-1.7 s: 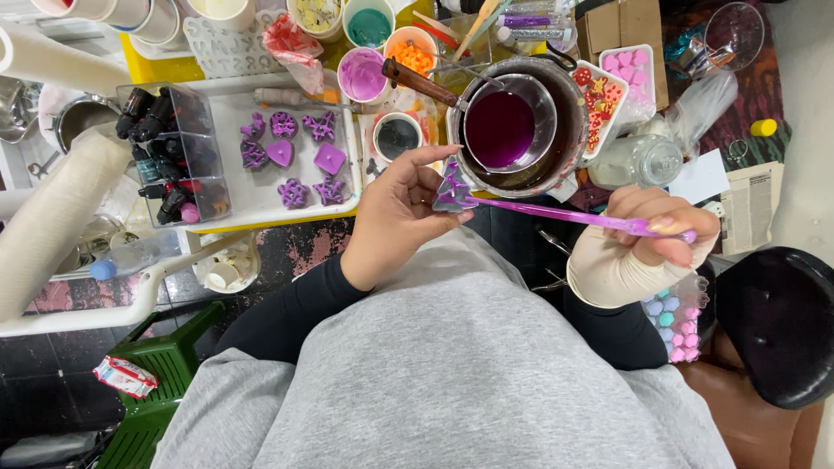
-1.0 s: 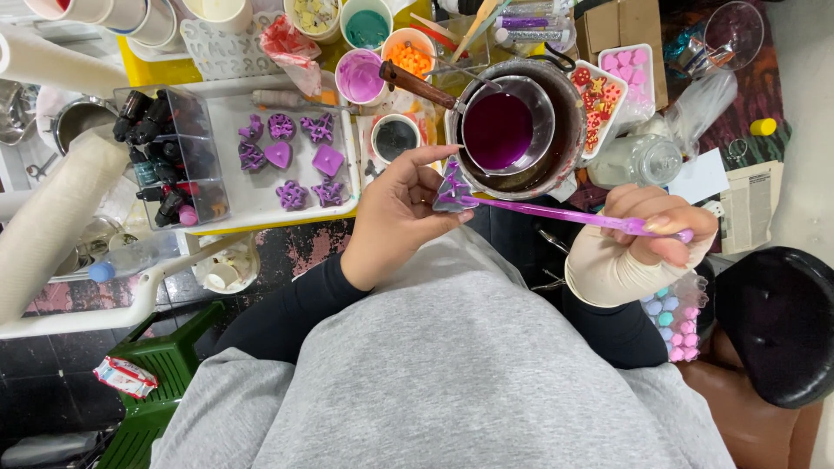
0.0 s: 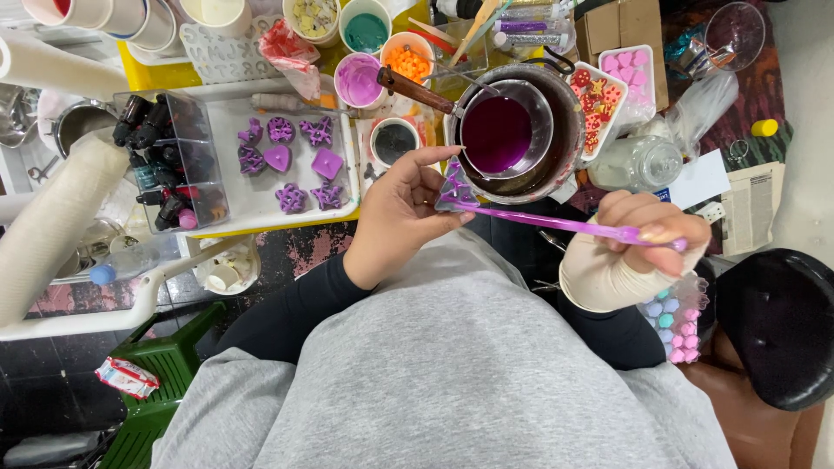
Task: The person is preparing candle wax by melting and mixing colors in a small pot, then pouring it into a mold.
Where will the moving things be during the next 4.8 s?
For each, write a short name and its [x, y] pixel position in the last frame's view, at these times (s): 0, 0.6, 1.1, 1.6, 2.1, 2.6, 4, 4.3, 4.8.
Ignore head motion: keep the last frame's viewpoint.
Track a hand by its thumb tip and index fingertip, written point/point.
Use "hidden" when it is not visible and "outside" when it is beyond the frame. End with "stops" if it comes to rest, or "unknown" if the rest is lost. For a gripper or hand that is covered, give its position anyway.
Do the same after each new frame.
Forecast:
purple plastic pipette: [573, 225] [559, 224] [559, 224] [556, 224] [604, 214] [573, 217] [582, 215] stops
left hand: [466, 220]/[460, 148] [468, 221]/[464, 150] [468, 222]/[464, 150] [468, 224]/[463, 152] [467, 229]/[468, 157] [471, 235]/[473, 165] stops
right hand: [669, 271]/[644, 237] [645, 264]/[629, 233] [644, 259]/[627, 232] [642, 263]/[624, 233] [710, 266]/[685, 231] [662, 259]/[645, 226] [674, 263]/[655, 229] [688, 268]/[670, 232] [678, 264]/[662, 230]

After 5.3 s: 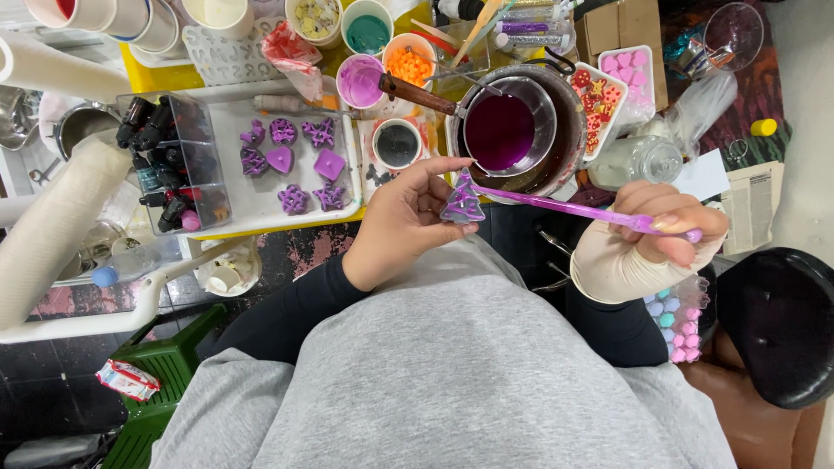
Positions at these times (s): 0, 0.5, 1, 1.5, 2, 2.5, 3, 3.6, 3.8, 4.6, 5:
purple tree-shaped wax candle: [463, 202] [466, 206] [465, 207] [466, 208] [466, 206] [466, 206] [454, 205] [432, 202] [428, 202] stops
purple plastic pipette: [586, 211] [590, 198] [584, 197] [584, 199] [587, 200] [597, 193] [577, 172] [542, 163] [548, 160] [558, 163] [564, 155]
left hand: [470, 236]/[471, 164] [472, 237]/[475, 168] [471, 237]/[475, 169] [470, 236]/[474, 167] [470, 236]/[474, 166] [472, 237]/[476, 167] [463, 237]/[462, 168] [444, 230]/[436, 166] [441, 229]/[433, 165] [433, 234]/[424, 171] [435, 233]/[428, 172]
right hand: [678, 263]/[662, 226] [685, 244]/[670, 213] [676, 240]/[662, 212] [675, 244]/[661, 216] [674, 244]/[663, 218] [700, 243]/[682, 214] [621, 194]/[622, 184] [561, 163]/[571, 170] [569, 160]/[580, 169] [599, 155]/[601, 167] [591, 159]/[608, 160]

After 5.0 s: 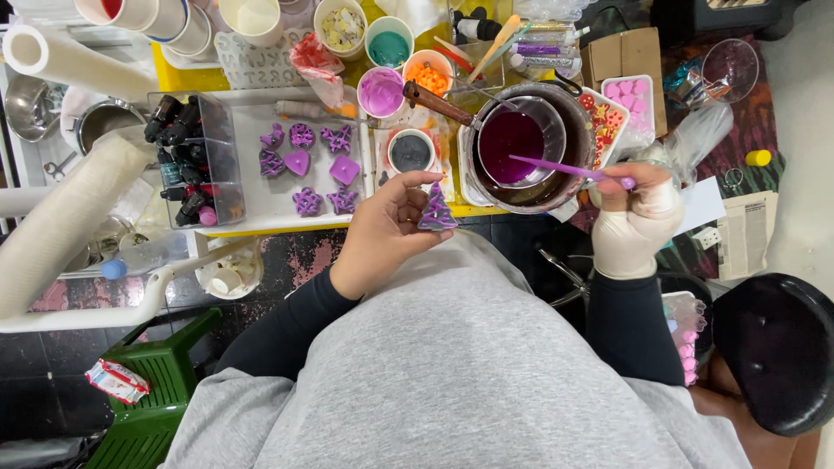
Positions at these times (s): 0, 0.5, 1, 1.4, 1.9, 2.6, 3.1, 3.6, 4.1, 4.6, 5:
purple tree-shaped wax candle: [437, 211] [444, 211] [446, 209] [446, 207] [449, 207] [463, 194] [481, 179] [468, 184] [468, 182] [491, 176] [489, 182]
purple plastic pipette: [571, 169] [583, 182] [564, 163] [560, 161] [573, 164] [600, 159] [634, 167] [609, 159] [608, 156] [626, 198] [601, 204]
left hand: [447, 237]/[443, 178] [453, 237]/[451, 178] [455, 235]/[453, 175] [455, 233]/[451, 173] [458, 232]/[457, 172] [472, 224]/[468, 161] [490, 207]/[487, 147] [481, 211]/[475, 151] [479, 210]/[473, 150] [502, 206]/[500, 140] [498, 210]/[497, 144]
right hand: [597, 174]/[613, 176] [613, 174]/[630, 183] [591, 152]/[600, 162] [584, 150]/[596, 156] [602, 159]/[616, 157] [655, 166]/[655, 161] [721, 185]/[703, 176] [674, 161]/[664, 162] [677, 155]/[663, 160] [734, 220]/[710, 200] [696, 224]/[680, 203]

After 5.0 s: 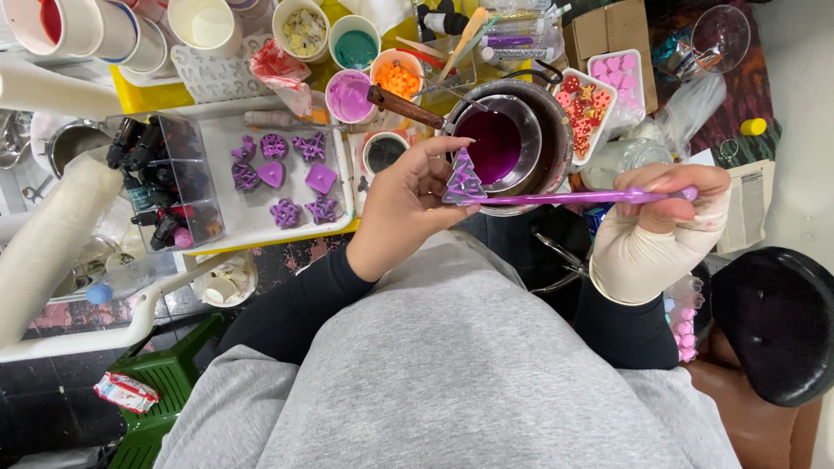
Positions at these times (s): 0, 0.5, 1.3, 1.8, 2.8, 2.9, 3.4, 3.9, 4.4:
purple tree-shaped wax candle: [464, 181] [460, 182] [460, 182] [456, 182] [456, 183] [456, 183] [456, 185] [438, 192] [394, 207]
purple plastic pipette: [580, 198] [576, 199] [570, 200] [578, 201] [578, 201] [580, 201] [587, 203] [633, 175] [569, 152]
left hand: [475, 209]/[469, 141] [473, 209]/[467, 142] [472, 211]/[466, 142] [469, 212]/[463, 140] [469, 212]/[464, 141] [468, 212]/[463, 141] [468, 213]/[462, 142] [455, 212]/[443, 150] [420, 214]/[404, 155]
right hand: [675, 216]/[660, 193] [670, 217]/[654, 194] [658, 218]/[648, 194] [666, 218]/[654, 197] [666, 219]/[654, 198] [668, 220]/[659, 199] [678, 224]/[662, 203] [740, 195]/[707, 179] [634, 147]/[625, 149]

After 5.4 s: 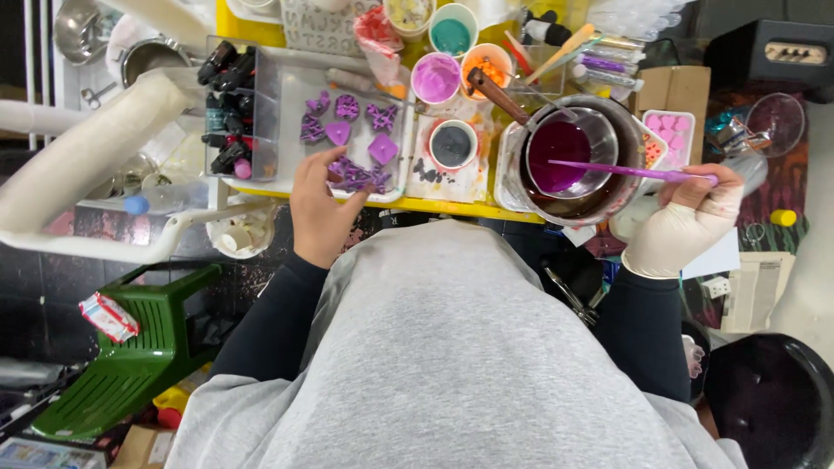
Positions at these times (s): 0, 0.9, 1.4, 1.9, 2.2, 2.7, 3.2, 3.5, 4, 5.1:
purple tree-shaped wax candle: [349, 175] [297, 165] [325, 171] stops
purple plastic pipette: [632, 172] [623, 169] [622, 172] [629, 172] [641, 196] [608, 213] [570, 203] [563, 202] [561, 210] [557, 203]
left hand: [368, 188]/[344, 149] [312, 179]/[289, 148] [304, 184]/[290, 148] [364, 169]/[353, 158] [449, 198]/[447, 188] [550, 231]/[561, 247] [565, 218]/[568, 240] [560, 212]/[559, 242] [559, 226]/[567, 241] [552, 210]/[565, 223]
right hand: [710, 172]/[690, 179] [686, 175]/[679, 181] [670, 169]/[671, 183] [668, 180]/[671, 179] [667, 198]/[676, 213] [576, 249]/[604, 250] [555, 251]/[565, 241] [560, 243]/[570, 239] [553, 245]/[564, 242] [554, 247]/[560, 244]

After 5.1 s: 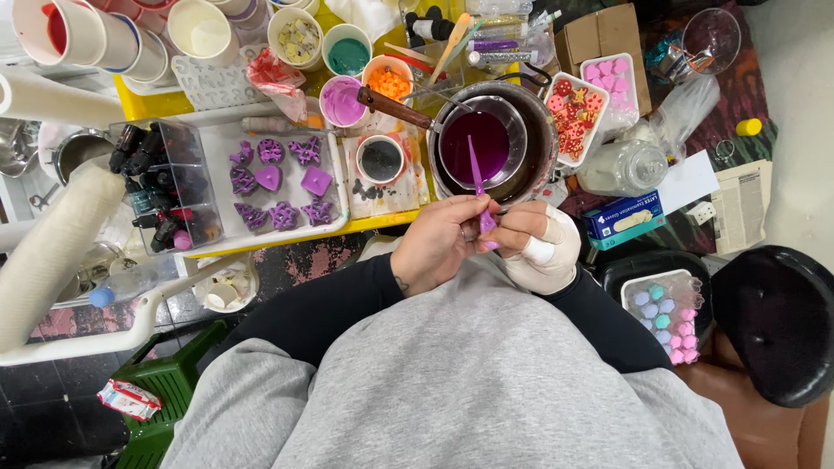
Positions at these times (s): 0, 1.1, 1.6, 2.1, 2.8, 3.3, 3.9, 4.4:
purple plastic pipette: [480, 190] [487, 205] [490, 212] [489, 210] [490, 192] [505, 193] [511, 187] [506, 197]
left hand: [480, 197]/[496, 207] [474, 168]/[488, 175] [474, 157]/[488, 166] [471, 145]/[490, 156] [486, 176]/[507, 185] [502, 185]/[533, 214] [517, 221]/[529, 234] [513, 217]/[518, 231]
right hand: [487, 235]/[486, 234] [492, 258]/[494, 248] [496, 266]/[495, 263] [495, 263]/[495, 259] [492, 244]/[517, 234] [515, 237]/[525, 235] [523, 236]/[514, 232] [516, 233]/[508, 235]

